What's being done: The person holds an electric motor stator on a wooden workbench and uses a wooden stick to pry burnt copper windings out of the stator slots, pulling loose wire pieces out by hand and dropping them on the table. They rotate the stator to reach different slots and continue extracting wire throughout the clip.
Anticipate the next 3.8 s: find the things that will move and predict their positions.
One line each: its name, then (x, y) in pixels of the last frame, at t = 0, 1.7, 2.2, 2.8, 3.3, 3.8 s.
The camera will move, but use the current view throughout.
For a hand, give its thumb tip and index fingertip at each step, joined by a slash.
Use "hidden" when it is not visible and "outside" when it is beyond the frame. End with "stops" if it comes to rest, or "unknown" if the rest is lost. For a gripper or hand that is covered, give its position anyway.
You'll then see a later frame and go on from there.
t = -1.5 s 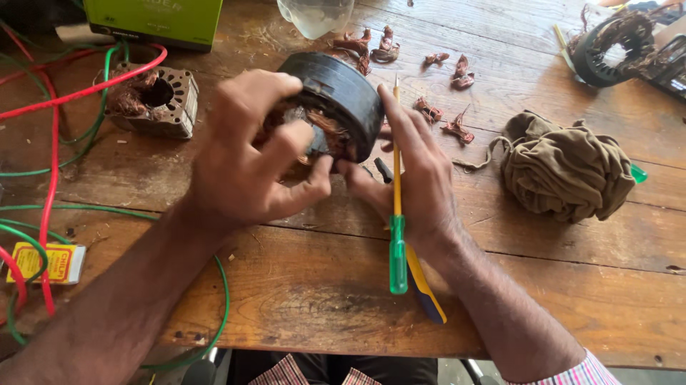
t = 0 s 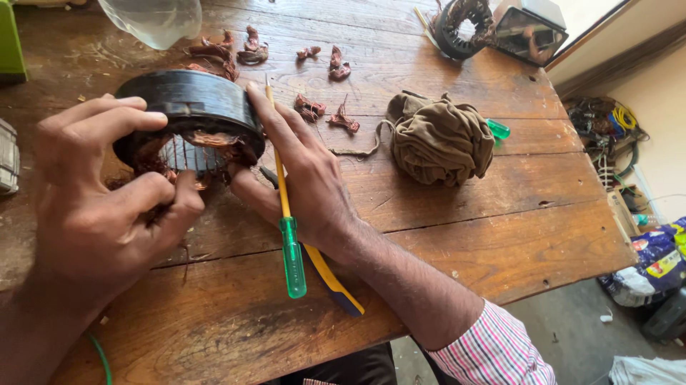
black round motor stator with copper windings: (191, 123) (194, 124) (199, 121) (202, 122) (196, 132) (206, 121)
yellow screwdriver with green handle: (283, 192) hidden hidden hidden (281, 185) (282, 176)
left hand: (191, 183)/(164, 196) (214, 175)/(188, 156) (219, 175)/(196, 155) (221, 172)/(200, 150) (211, 173)/(199, 145) (218, 173)/(211, 131)

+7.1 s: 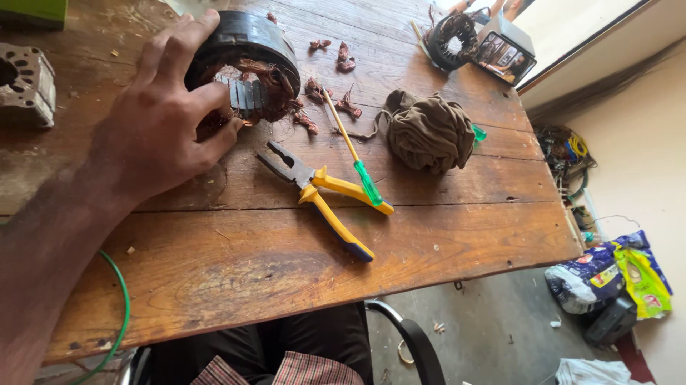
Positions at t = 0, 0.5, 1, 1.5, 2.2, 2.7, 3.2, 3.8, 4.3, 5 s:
black round motor stator with copper windings: (244, 73) (247, 71) (249, 76) (250, 75) (231, 77) (221, 73) (237, 77) (237, 79) (227, 76) (241, 78)
yellow screwdriver with green handle: (352, 150) (352, 150) (352, 150) (352, 150) (352, 150) (352, 150) (352, 150) (374, 171) (374, 152) (330, 190)
left hand: (230, 130)/(220, 106) (233, 128)/(221, 107) (235, 127)/(220, 103) (244, 141)/(239, 101) (243, 124)/(202, 115) (241, 123)/(213, 113) (232, 144)/(216, 126) (241, 132)/(214, 122) (233, 117)/(209, 109) (220, 125)/(209, 111)

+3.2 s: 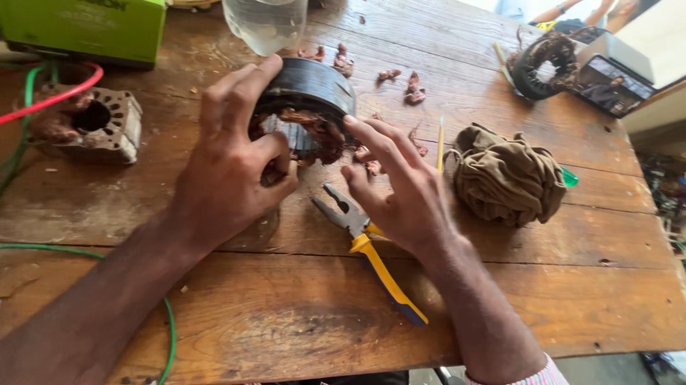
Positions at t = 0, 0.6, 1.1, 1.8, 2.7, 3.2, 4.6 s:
black round motor stator with copper windings: (302, 109) (302, 108) (294, 106) (307, 108) (290, 111) (282, 150) (292, 145)
yellow screwdriver with green handle: (439, 166) (435, 206) (437, 192) (383, 231) (411, 176) (386, 187) (335, 249)
left hand: (291, 173)/(277, 156) (301, 159)/(277, 149) (294, 146)/(273, 137) (281, 153)/(273, 139) (296, 151)/(273, 122) (311, 181)/(279, 149) (326, 190)/(279, 127)
right hand: (346, 173)/(353, 121) (414, 158)/(425, 130) (428, 143)/(422, 117) (349, 202)/(345, 209) (385, 154)/(392, 139) (359, 176)/(360, 161) (327, 178)/(333, 164)

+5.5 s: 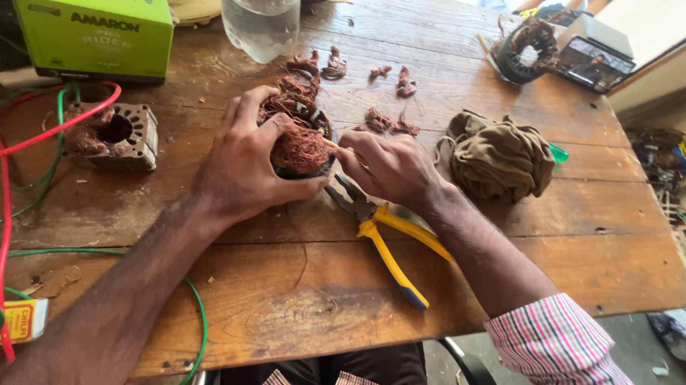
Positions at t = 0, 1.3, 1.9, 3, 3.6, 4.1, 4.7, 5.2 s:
black round motor stator with copper windings: (296, 139) (291, 144) (287, 152) (289, 154) (287, 152) (289, 153) (297, 153) (287, 150)
yellow screwdriver with green handle: (341, 151) (436, 185) stops
pliers with yellow and blue handles: (379, 229) (381, 227) (379, 221) (365, 206) (371, 209) (358, 189) (412, 199) (415, 210)
left hand: (326, 185)/(290, 127) (312, 179)/(309, 153) (293, 179)/(305, 157) (285, 187)/(300, 161) (288, 188)/(298, 146) (293, 184)/(304, 104) (322, 162)/(320, 144) (270, 97)/(294, 95)
right hand: (343, 156)/(348, 143) (380, 273)/(401, 248) (407, 235)/(384, 237) (367, 239)/(385, 224) (370, 233)/(354, 222) (358, 215)/(377, 205) (410, 232)/(399, 208) (379, 210)/(397, 160)

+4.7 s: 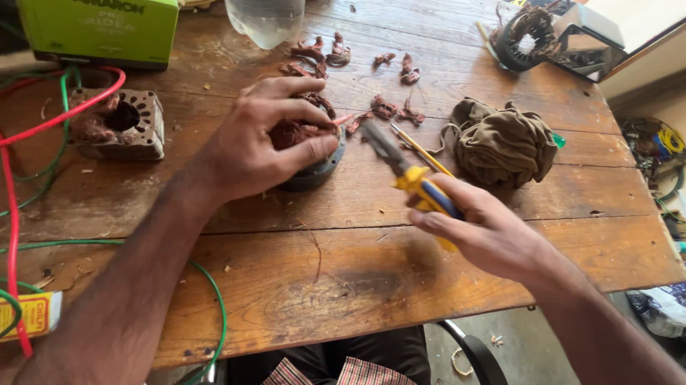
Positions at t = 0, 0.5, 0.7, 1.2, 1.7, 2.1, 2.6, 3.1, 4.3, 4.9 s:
black round motor stator with copper windings: (303, 141) (294, 137) (294, 137) (294, 142) (296, 143) (290, 142) (294, 142) (286, 141) (281, 141) (292, 141)
pliers with yellow and blue handles: (418, 186) (424, 196) (425, 197) stops
left hand: (328, 150)/(326, 132) (281, 82)/(300, 82) (265, 65)/(285, 77) (280, 79)/(291, 94) (304, 123)/(283, 109) (299, 174)/(298, 139) (294, 141)/(291, 120) (287, 116)/(268, 90) (288, 172)/(238, 122) (300, 144)/(284, 109)
right hand: (415, 218)/(403, 195) (385, 198)/(403, 147) (308, 192)/(322, 97) (276, 152)/(298, 137) (317, 141)/(315, 99) (317, 162)/(310, 120) (308, 158)/(310, 130) (301, 163)/(307, 132) (320, 150)/(329, 119) (295, 138)/(315, 120)

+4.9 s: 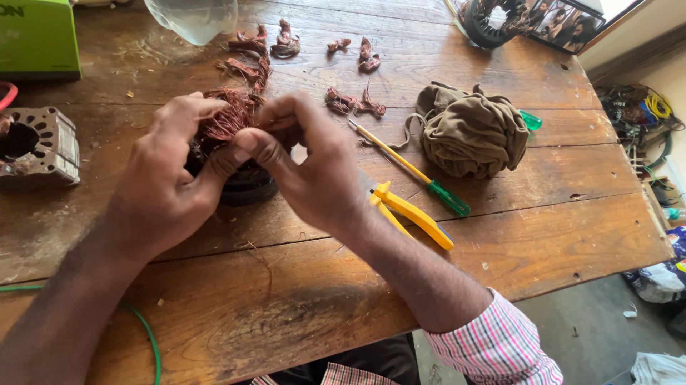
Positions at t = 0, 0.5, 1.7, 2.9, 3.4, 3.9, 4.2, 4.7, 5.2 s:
left hand: (248, 150)/(228, 112) (228, 151)/(211, 110) (258, 219)/(225, 79) (266, 191)/(248, 118) (247, 156)/(232, 149) (215, 153)/(222, 152) (204, 147)/(208, 160) (205, 143)/(197, 110) (267, 180)/(232, 121)
right hand: (239, 145)/(263, 121) (223, 172)/(249, 106) (216, 154)/(246, 87) (241, 138)/(256, 83) (249, 136)/(268, 75) (227, 166)/(227, 118) (245, 133)/(253, 99) (218, 152)/(220, 106) (247, 107)/(249, 126)

